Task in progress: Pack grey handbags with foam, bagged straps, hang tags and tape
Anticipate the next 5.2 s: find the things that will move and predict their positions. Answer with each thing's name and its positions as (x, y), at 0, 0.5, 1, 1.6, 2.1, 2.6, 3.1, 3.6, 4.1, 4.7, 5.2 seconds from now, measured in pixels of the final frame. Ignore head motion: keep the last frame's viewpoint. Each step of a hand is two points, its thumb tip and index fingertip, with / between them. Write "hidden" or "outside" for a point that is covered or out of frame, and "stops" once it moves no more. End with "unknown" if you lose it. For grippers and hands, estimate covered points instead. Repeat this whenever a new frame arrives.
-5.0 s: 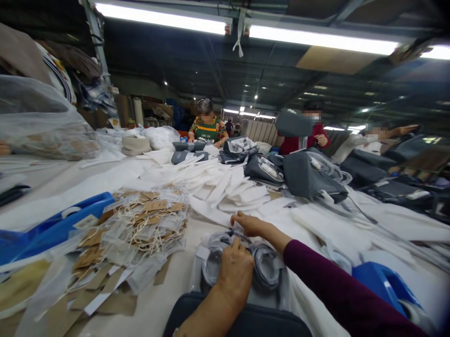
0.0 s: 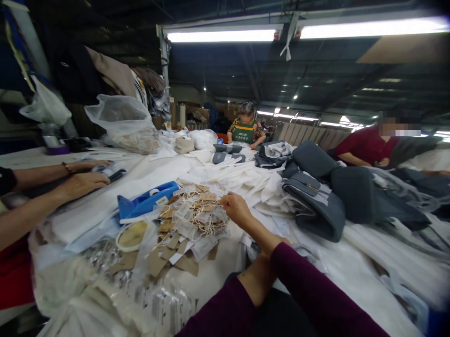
brown hang tag with string: hidden hidden (236, 184) (368, 299) (301, 251) (299, 251) (287, 245) (293, 249) (314, 251) (293, 227) (287, 232)
right hand: (228, 207)/(220, 207) (218, 185)/(218, 186) (247, 163)/(250, 165) (332, 233)/(333, 232) (306, 220)/(300, 214) (301, 231)/(289, 216) (289, 243)/(285, 233) (289, 239)/(284, 231) (298, 214)/(296, 222) (298, 218)/(302, 222) (288, 239)/(289, 238)

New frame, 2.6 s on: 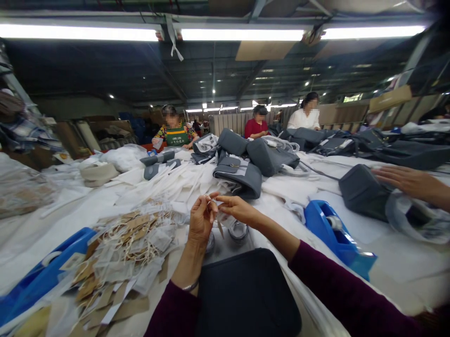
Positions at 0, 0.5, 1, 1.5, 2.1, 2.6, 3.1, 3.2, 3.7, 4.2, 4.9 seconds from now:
brown hang tag with string: (220, 227) (214, 228) (218, 229) (232, 220) (225, 208) (224, 214) (223, 215) (222, 215) (221, 216) (223, 207) (220, 210)
left hand: (209, 198)/(211, 202) (206, 198)/(210, 199) (204, 197)/(206, 197) (204, 198)/(204, 199) (219, 224)/(224, 220) (218, 222)/(221, 217) (216, 223)/(218, 216) (215, 222)/(217, 215) (218, 213)/(213, 209) (219, 210)/(211, 208) (218, 212)/(209, 208)
right hand: (218, 211)/(209, 204) (218, 224)/(212, 218) (215, 222)/(210, 218) (215, 198)/(217, 205) (226, 199)/(230, 200) (226, 219)/(227, 217) unknown

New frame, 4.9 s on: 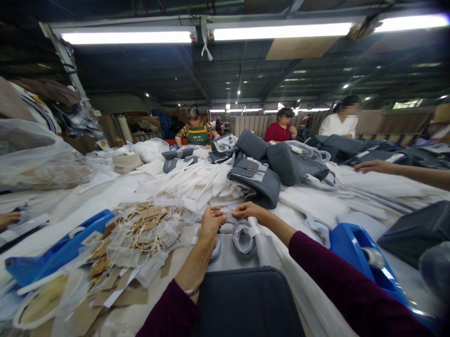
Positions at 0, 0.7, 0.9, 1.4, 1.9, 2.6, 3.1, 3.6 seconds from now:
brown hang tag with string: (231, 214) (229, 215) (229, 213) (227, 217) (231, 215) (236, 213) (255, 208) (257, 207)
left hand: (228, 217)/(219, 210) (224, 215)/(216, 210) (223, 215)/(215, 210) (223, 214)/(217, 210) (222, 216)/(226, 211) (228, 218)/(230, 211) (234, 229)/(247, 219) (233, 229)/(242, 229)
right hand: (234, 215)/(239, 218) (233, 215)/(239, 217) (232, 215)/(237, 216) (231, 219)/(233, 219) (230, 222)/(230, 220) (234, 216)/(239, 216) (255, 207)/(255, 208) (255, 206)/(256, 207)

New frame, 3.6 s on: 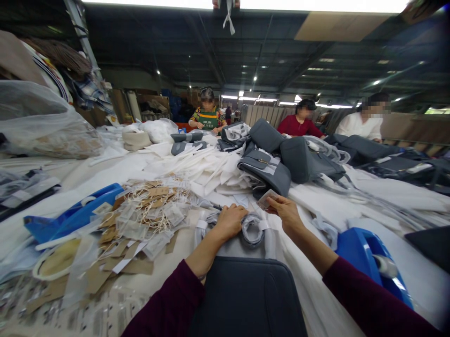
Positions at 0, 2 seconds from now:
left hand: (240, 218)/(249, 219) (235, 220)/(240, 222)
right hand: (266, 198)/(265, 200) (332, 247)/(340, 250)

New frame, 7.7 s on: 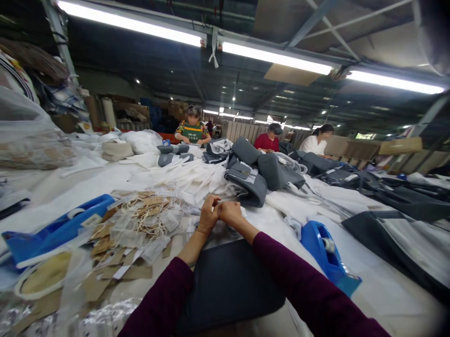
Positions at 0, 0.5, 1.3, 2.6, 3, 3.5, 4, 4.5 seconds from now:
white foam strip: (220, 203) (218, 214) (218, 207) (226, 269) (228, 272) (230, 261) (231, 284) (230, 276)
left hand: (218, 205)/(220, 202) (213, 203)/(217, 208) (212, 207)/(217, 205) (227, 224)/(228, 225) (228, 222)/(228, 224) (225, 275)/(239, 268) (225, 298)/(239, 288) (230, 313)/(240, 294)

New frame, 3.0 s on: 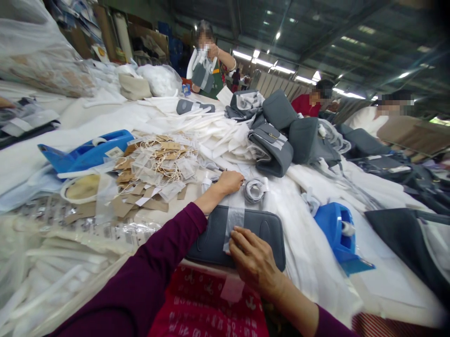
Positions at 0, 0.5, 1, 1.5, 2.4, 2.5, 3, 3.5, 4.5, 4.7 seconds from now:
white foam strip: (235, 225) (240, 217) (238, 235) (238, 228) (237, 226) (238, 228) (239, 228) (239, 224) (238, 221) (240, 224)
piece of clear tape: (233, 288) (233, 288) (233, 288) (227, 305) (232, 259) (233, 266) (238, 265) (236, 245) (234, 248) (236, 249)
left hand: (243, 182)/(241, 184) (234, 226)/(249, 224) (231, 244)/(245, 239) (233, 255)/(245, 244) (226, 252)/(241, 245) (227, 253)/(242, 248) (228, 255)/(243, 245) (225, 253)/(241, 227) (230, 259)/(241, 248) (233, 262)/(245, 255)
right hand: (230, 252)/(228, 247) (229, 263)/(229, 255) (249, 296)/(234, 289) (233, 329)/(221, 323) (238, 252)/(235, 257) (241, 269)/(236, 275) (247, 266)/(241, 273) (241, 237)/(239, 241) (235, 231)/(237, 223) (240, 228)/(238, 225)

